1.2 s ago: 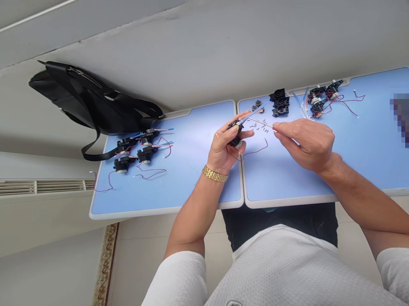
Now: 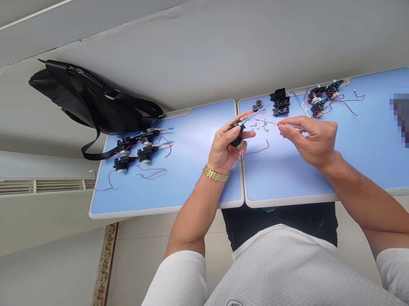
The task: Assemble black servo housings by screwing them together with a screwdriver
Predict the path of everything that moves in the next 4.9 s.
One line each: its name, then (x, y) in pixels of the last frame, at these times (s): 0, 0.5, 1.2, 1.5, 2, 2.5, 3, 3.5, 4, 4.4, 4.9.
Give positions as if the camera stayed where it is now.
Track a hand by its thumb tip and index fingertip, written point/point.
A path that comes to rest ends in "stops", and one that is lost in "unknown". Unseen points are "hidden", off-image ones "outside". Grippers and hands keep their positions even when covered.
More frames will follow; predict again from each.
black servo assembly with wires and blue-tipped tubes: (236, 134) (237, 134) (237, 134) (235, 132) (238, 130) (260, 144) stops
small screwdriver with clear and red handle: (279, 124) (279, 124) (279, 124) (280, 124) (298, 105) (305, 110) (297, 129) (294, 131) stops
left hand: (242, 125)/(248, 115) (243, 126)/(249, 116) (243, 126)/(249, 116) (241, 125)/(246, 115) (251, 128)/(247, 120) (273, 149)/(270, 139) stops
right hand: (278, 126)/(277, 126) (279, 125)/(278, 127) (279, 125)/(279, 126) (279, 125)/(278, 126) (301, 107)/(299, 102) (305, 110)/(308, 106) (302, 127)/(299, 132) (297, 131)/(296, 136) stops

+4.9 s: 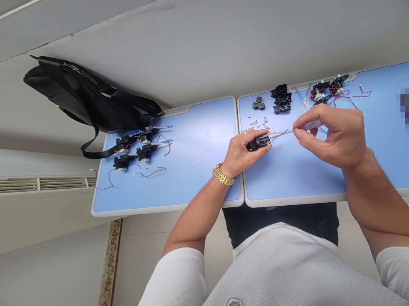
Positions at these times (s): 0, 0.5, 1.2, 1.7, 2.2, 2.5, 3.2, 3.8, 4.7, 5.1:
small screwdriver with clear and red handle: (295, 130) (293, 133) (291, 138) (292, 136) (293, 133) (292, 135) (292, 135) (290, 138) stops
right hand: (297, 130)/(295, 135) (294, 134)/(294, 138) (292, 137)/(295, 142) (294, 137)/(292, 139) (294, 133)/(294, 135) (290, 133)/(304, 140) (288, 134)/(300, 138) (286, 138)/(296, 138) (289, 138)/(285, 139) (285, 139)/(286, 136)

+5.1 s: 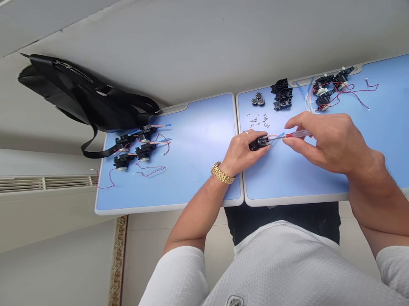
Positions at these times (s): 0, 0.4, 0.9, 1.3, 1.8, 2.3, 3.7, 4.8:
right hand: (285, 138)/(286, 134) (282, 138)/(295, 139) (284, 136)/(293, 138) (289, 136)/(284, 138) (286, 135)/(284, 131) (285, 137)/(287, 131) (289, 135)/(287, 137) (287, 134)/(284, 131)

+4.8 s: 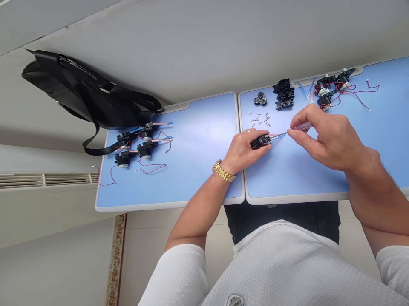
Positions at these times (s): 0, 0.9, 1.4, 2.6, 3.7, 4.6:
right hand: (290, 132)/(286, 130) (286, 131)/(296, 133) (289, 132)/(297, 137) (288, 130)/(289, 132) (287, 131)/(294, 132) (292, 131)/(291, 131)

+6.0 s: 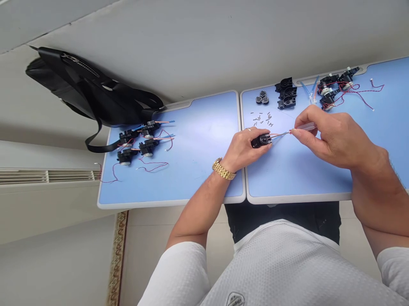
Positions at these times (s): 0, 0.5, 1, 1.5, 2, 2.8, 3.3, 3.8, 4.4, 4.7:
black servo assembly with wires and blue-tipped tubes: (261, 141) (262, 142) (261, 136) (213, 122) (175, 131) (171, 121) stops
small screwdriver with clear and red handle: (292, 131) (292, 132) (313, 98) (314, 94) (305, 99) (303, 101) (302, 101) (300, 102) (298, 106) (298, 105)
left hand: (270, 144)/(270, 134) (270, 146)/(271, 136) (264, 148)/(263, 129) (220, 120)/(218, 110) (189, 134)/(176, 130) (176, 124)/(173, 122) (171, 132)/(162, 119) (162, 138)/(161, 126) (167, 132)/(164, 125) (174, 131)/(169, 120)
right hand: (294, 132)/(293, 131) (292, 133)/(293, 134) (335, 89)/(320, 92) (326, 93)/(325, 97) (318, 99)/(318, 103) (313, 102)/(314, 104) (314, 103)/(314, 105) (310, 104)/(310, 104) (308, 107)/(308, 108) (307, 107)/(307, 108)

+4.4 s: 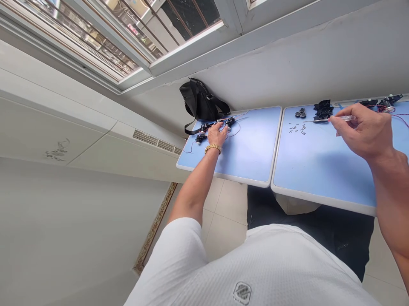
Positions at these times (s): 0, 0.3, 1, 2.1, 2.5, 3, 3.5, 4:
small screwdriver with clear and red handle: (328, 120) (328, 120) (331, 118) (359, 101) (342, 117) (342, 144) stops
left hand: (226, 128)/(225, 124) (229, 129)/(229, 122) (228, 125)/(225, 120) (280, 116)/(283, 111) (283, 117)/(287, 111) (287, 118)/(289, 112) stops
right hand: (333, 119)/(335, 121) (333, 119)/(335, 121) (335, 117)/(338, 119) (358, 106)/(361, 104) (343, 128)/(344, 120) (341, 149)/(342, 149) (370, 126)/(381, 122) (366, 126)/(373, 126)

